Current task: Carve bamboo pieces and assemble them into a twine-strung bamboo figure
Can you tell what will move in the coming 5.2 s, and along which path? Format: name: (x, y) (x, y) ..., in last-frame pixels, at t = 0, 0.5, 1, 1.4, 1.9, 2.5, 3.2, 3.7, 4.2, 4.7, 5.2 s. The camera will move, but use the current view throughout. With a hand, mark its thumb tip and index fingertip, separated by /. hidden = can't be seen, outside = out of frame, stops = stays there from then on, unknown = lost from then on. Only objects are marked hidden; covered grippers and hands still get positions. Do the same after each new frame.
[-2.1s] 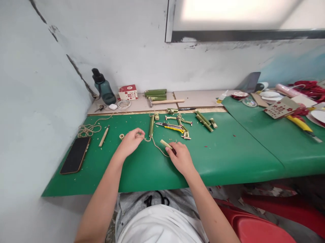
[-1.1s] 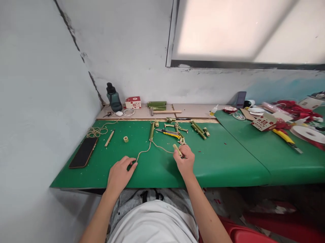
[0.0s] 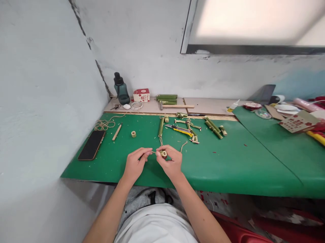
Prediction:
pale slim bamboo tube: (163, 154) (151, 154) (144, 150) (134, 145) (137, 148) (142, 149) (147, 151) (148, 150) (144, 146) (142, 137) (142, 137)
short wide bamboo bead: (134, 134) (134, 134) (134, 134) (134, 134) (134, 134) (134, 134) (134, 134) (134, 134) (134, 134) (133, 132) (147, 144)
twine strand strung through a green bamboo tube: (160, 142) (161, 142) (159, 141) (160, 142) (152, 148) (152, 149) (160, 141) (161, 141) (158, 141) (154, 143) (155, 143)
left hand: (149, 152)/(153, 150) (153, 156)/(153, 151) (145, 150)/(145, 148) (136, 145)/(136, 143) (138, 146)/(138, 144) (143, 148)/(143, 146) (147, 150)/(146, 147) (146, 149)/(140, 149) (138, 146)/(137, 140) (135, 134)/(133, 130) (148, 146)/(150, 142)
right hand: (157, 152)/(162, 160) (155, 154)/(154, 155) (151, 153)/(148, 151) (157, 148)/(155, 150) (157, 149)/(155, 151) (155, 151)/(153, 152) (157, 149)/(154, 147) (157, 150)/(154, 148) (164, 146)/(161, 144) (160, 148)/(157, 147) (161, 148)/(158, 146)

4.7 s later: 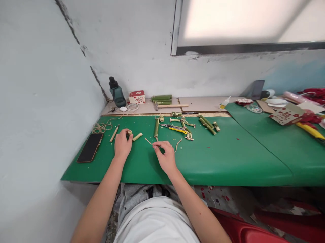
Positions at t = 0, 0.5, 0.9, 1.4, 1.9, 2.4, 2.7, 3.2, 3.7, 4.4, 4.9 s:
short wide bamboo bead: (129, 133) (143, 143) (143, 142) (146, 143) (150, 145) (148, 147) (147, 148) (148, 147) (151, 141) stops
twine strand strung through a green bamboo tube: (150, 142) (151, 142) (152, 143) (153, 145) (156, 140) (156, 140) (155, 140) (141, 151) (141, 154) (144, 150) (144, 150)
left hand: (132, 135)/(130, 131) (144, 145)/(147, 142) (145, 145)/(146, 138) (146, 146)/(150, 139) (149, 148)/(148, 143) (146, 147)/(147, 144) (144, 147)/(148, 144) (135, 159)/(136, 155) (132, 165)/(134, 162) stops
right hand: (156, 146)/(153, 145) (156, 146)/(153, 145) (158, 146)/(155, 146) (156, 147)/(153, 146) (155, 146)/(154, 140) (150, 150)/(147, 145) (146, 154)/(146, 144) (150, 147)/(144, 143) (147, 152)/(142, 148) (188, 117)/(185, 113) (175, 116)/(175, 115)

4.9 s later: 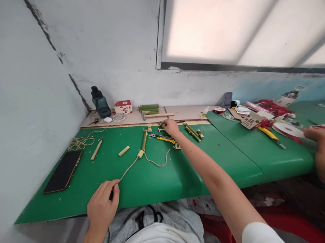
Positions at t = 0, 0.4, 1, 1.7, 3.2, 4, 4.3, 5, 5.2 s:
small green bamboo segment: (162, 124) (162, 121) (139, 143) (120, 139) (128, 137) (135, 141) (134, 144) stops
yellow and black utility knife: (163, 138) (163, 138) (163, 138) (160, 139) (152, 139) (146, 144) (146, 147) stops
left hand: (116, 186)/(119, 182) (116, 184)/(117, 179) (144, 146)/(144, 138) (126, 137)/(124, 134) (134, 138)/(131, 137) (142, 147)/(139, 141) (143, 148)/(140, 142) (144, 150)/(138, 147) (144, 149)/(138, 148)
right hand: (163, 126)/(162, 125) (163, 120)/(161, 120) (143, 143)/(141, 139) (153, 136)/(151, 136) (154, 142)/(148, 135) (143, 144)/(146, 149) (142, 148)/(146, 152) stops

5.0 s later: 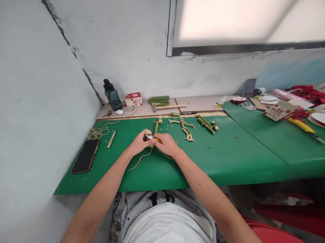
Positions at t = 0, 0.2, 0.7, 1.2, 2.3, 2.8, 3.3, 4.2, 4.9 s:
yellow and black utility knife: (157, 139) (156, 139) (156, 138) (156, 138) (164, 131) (170, 135) (170, 135) (170, 134) (167, 132)
right hand: (153, 140)/(156, 143) (154, 140)/(155, 143) (154, 139)/(155, 141) (154, 139)/(154, 140) (160, 128)/(160, 131) (163, 133)/(162, 134) (162, 133)/(161, 136) (161, 132)/(161, 134) (162, 130)/(160, 129)

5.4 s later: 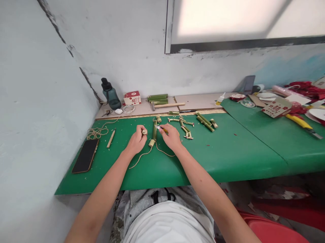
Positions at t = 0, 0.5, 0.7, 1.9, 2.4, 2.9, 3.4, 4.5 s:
yellow and black utility knife: (165, 130) (161, 132) (161, 132) (158, 136) (159, 138) (158, 138) (159, 134) (164, 131)
left hand: (144, 135)/(145, 132) (149, 135)/(147, 129) (149, 129)/(148, 130) (157, 138)/(150, 137) (157, 140)/(150, 139) (156, 140)/(149, 140) (154, 134)/(146, 135) (148, 128)/(149, 127)
right hand: (160, 128)/(158, 127) (157, 130)/(155, 129) (157, 130)/(155, 129) (154, 137)/(151, 136) (154, 139)/(150, 138) (154, 138)/(149, 137) (154, 134)/(151, 132) (159, 129)/(157, 128)

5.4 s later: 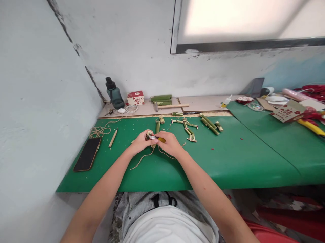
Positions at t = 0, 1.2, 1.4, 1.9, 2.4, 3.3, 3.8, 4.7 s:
small green bamboo segment: (148, 136) (148, 136) (148, 136) (95, 143) (110, 150) (145, 122) (141, 125) (145, 126)
yellow and black utility knife: (160, 139) (160, 138) (160, 138) (160, 136) (167, 135) stops
left hand: (158, 141)/(152, 137) (157, 140)/(152, 138) (158, 140)/(152, 138) (108, 147)/(99, 145) (101, 146)/(99, 147) (147, 119)/(145, 123) (140, 121)/(145, 125) (148, 129)/(149, 127)
right hand: (157, 140)/(152, 138) (156, 139)/(152, 137) (156, 139)/(152, 138) (156, 136)/(154, 135) (159, 132)/(158, 131) (161, 130)/(161, 130) (158, 132)/(157, 132) (159, 132)/(158, 131)

